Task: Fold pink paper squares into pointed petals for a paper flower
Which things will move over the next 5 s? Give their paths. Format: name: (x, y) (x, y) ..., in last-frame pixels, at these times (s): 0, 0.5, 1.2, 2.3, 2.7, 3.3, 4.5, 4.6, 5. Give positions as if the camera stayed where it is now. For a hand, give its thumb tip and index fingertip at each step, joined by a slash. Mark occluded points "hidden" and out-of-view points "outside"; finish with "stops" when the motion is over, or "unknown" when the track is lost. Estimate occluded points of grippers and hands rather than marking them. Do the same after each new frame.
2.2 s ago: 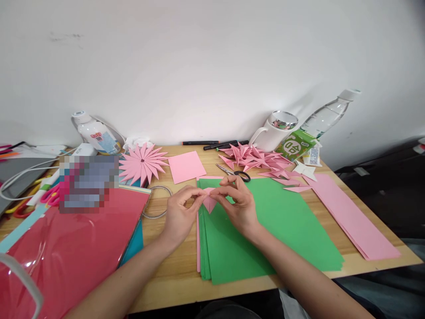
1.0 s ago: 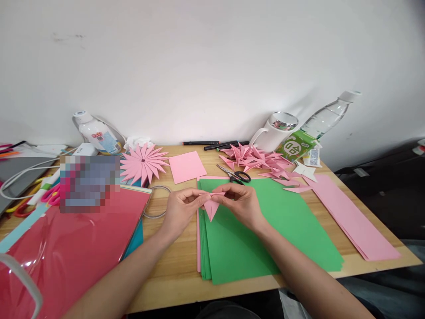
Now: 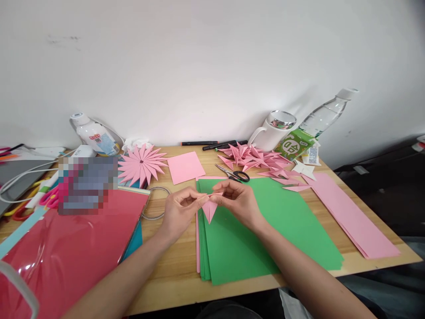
folded pink paper petal: (209, 208) (209, 209) (209, 204) (205, 190) (206, 192) (204, 194) (197, 200) stops
left hand: (211, 198)/(208, 203) (211, 198)/(208, 202) (210, 197)/(209, 201) (213, 197)/(210, 198) (215, 198)/(212, 202) (210, 195)/(208, 200) (202, 198)/(197, 195) stops
right hand: (210, 199)/(214, 194) (213, 200)/(222, 200) (211, 198)/(215, 197) (209, 200)/(212, 195) (209, 205)/(213, 197) (208, 204)/(210, 197) (213, 200)/(208, 202) (212, 200)/(211, 196) (211, 203)/(212, 198)

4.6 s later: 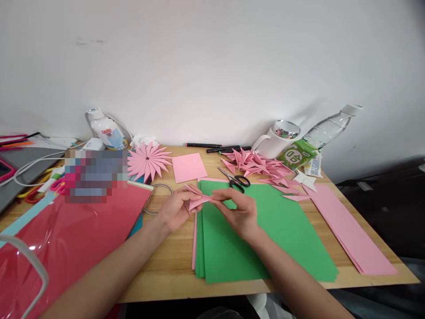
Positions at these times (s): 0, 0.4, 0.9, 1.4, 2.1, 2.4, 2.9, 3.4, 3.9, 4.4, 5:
folded pink paper petal: (199, 199) (198, 200) (203, 199) (204, 203) (207, 198) (205, 198) (203, 195) (201, 190) (210, 192) stops
left hand: (202, 197)/(198, 194) (202, 199)/(199, 196) (211, 202)/(208, 188) (210, 200)/(207, 186) (207, 195)/(205, 208) (207, 194)/(203, 209) (204, 191)/(201, 204) (202, 188)/(200, 202) (207, 187)/(209, 202) (209, 192)/(210, 203) (214, 199)/(214, 196)
right hand: (213, 200)/(212, 196) (212, 203)/(212, 198) (208, 196)/(210, 207) (207, 199)/(211, 208) (210, 193)/(209, 201) (208, 191)/(211, 204) (209, 193)/(211, 203) (208, 196)/(207, 197) (210, 192)/(210, 196) (209, 193)/(212, 197) (210, 191)/(208, 192)

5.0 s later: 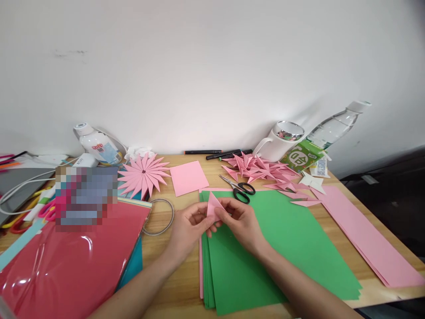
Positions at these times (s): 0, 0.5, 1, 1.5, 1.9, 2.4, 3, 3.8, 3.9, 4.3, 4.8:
folded pink paper petal: (214, 207) (215, 210) (215, 207) (215, 208) (217, 214) (219, 207) (220, 211) (216, 221) (216, 222) (213, 221) (213, 208)
left hand: (220, 217)/(219, 212) (213, 214)/(214, 213) (215, 210)/(213, 217) (214, 209)/(217, 216) (218, 217)/(212, 226) (218, 215)/(217, 225) (219, 215)/(210, 229) (220, 215)/(216, 222) (220, 216)/(216, 223) (219, 216)/(215, 223) (211, 206)/(210, 210)
right hand: (214, 209)/(212, 207) (213, 210)/(215, 212) (216, 209)/(216, 210) (215, 212)/(215, 208) (214, 214)/(216, 212) (218, 212)/(220, 207) (217, 211)/(220, 208) (214, 218)/(217, 215) (214, 218)/(217, 215) (214, 217)/(211, 216) (215, 210)/(212, 205)

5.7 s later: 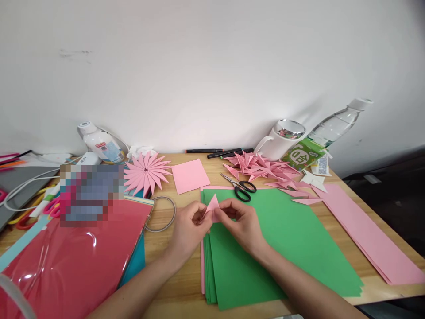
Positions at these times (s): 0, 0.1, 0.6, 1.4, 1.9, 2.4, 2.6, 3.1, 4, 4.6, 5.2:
folded pink paper petal: (212, 208) (211, 210) (214, 208) (216, 200) (217, 204) (213, 200) (215, 203) (214, 203) (216, 202) (215, 204) (217, 205)
left hand: (213, 212)/(210, 219) (211, 214)/(209, 221) (214, 213)/(214, 212) (206, 214)/(210, 202) (213, 206)/(208, 199) (211, 210)/(209, 208) (211, 212)/(212, 213) (207, 209)/(209, 210) (218, 209)/(218, 215) (220, 212)/(216, 216) (219, 209)/(220, 216)
right hand: (214, 210)/(215, 214) (214, 213)/(214, 218) (216, 209)/(219, 209) (221, 205)/(220, 195) (223, 203)/(230, 199) (216, 212)/(217, 208) (216, 214)/(217, 209) (213, 216)/(216, 209) (215, 210)/(215, 207) (214, 212)/(215, 208) (220, 208)/(221, 199)

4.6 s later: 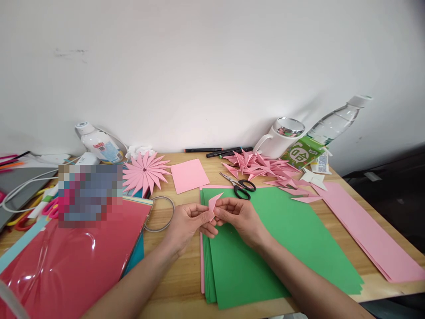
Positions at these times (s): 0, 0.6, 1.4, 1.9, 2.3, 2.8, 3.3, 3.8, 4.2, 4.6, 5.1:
folded pink paper petal: (214, 203) (216, 204) (215, 203) (217, 205) (218, 210) (219, 211) (221, 213) (216, 207) (221, 209) (222, 208) (215, 205)
left hand: (219, 211)/(215, 216) (218, 209)/(219, 215) (220, 210)/(219, 214) (219, 209)/(221, 217) (220, 214)/(219, 227) (219, 215)/(219, 231) (221, 220)/(220, 232) (218, 209)/(222, 210) (221, 211)/(222, 220) (221, 213)/(222, 225) (216, 208)/(215, 219)
right hand: (212, 211)/(214, 208) (219, 208)/(220, 198) (226, 199)/(221, 199) (221, 205)/(221, 201) (217, 213)/(216, 207) (217, 212)/(215, 214) (214, 215)/(216, 222) (225, 204)/(226, 201) (216, 208)/(215, 211) (216, 208)/(217, 211) (220, 199)/(220, 206)

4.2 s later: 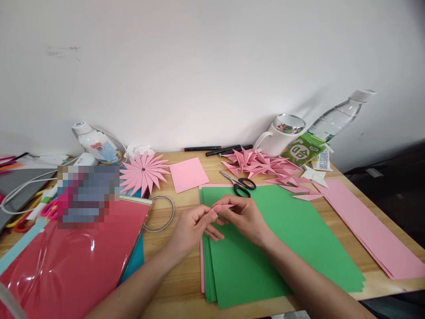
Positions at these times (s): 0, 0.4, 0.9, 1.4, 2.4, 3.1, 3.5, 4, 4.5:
folded pink paper petal: (220, 208) (221, 207) (214, 205) (216, 192) hidden hidden hidden hidden hidden
pink paper square: (189, 175) (189, 175) (189, 175) (187, 174) (189, 174) (211, 204) (210, 203) (212, 209) (212, 215)
left hand: (220, 211)/(221, 219) (220, 212)/(222, 224) (215, 207)/(214, 218) (189, 195)/(190, 181) (174, 188)/(178, 179) (205, 202)/(206, 187) (205, 200)/(207, 189) (198, 201)/(201, 207) (199, 196)/(207, 197)
right hand: (215, 207)/(214, 211) (215, 207)/(216, 210) (219, 198)/(220, 205) (231, 185)/(234, 195) (228, 188)/(225, 188) (218, 202)/(214, 200) (222, 195)/(219, 204) (224, 198)/(222, 199) (219, 203)/(219, 185)

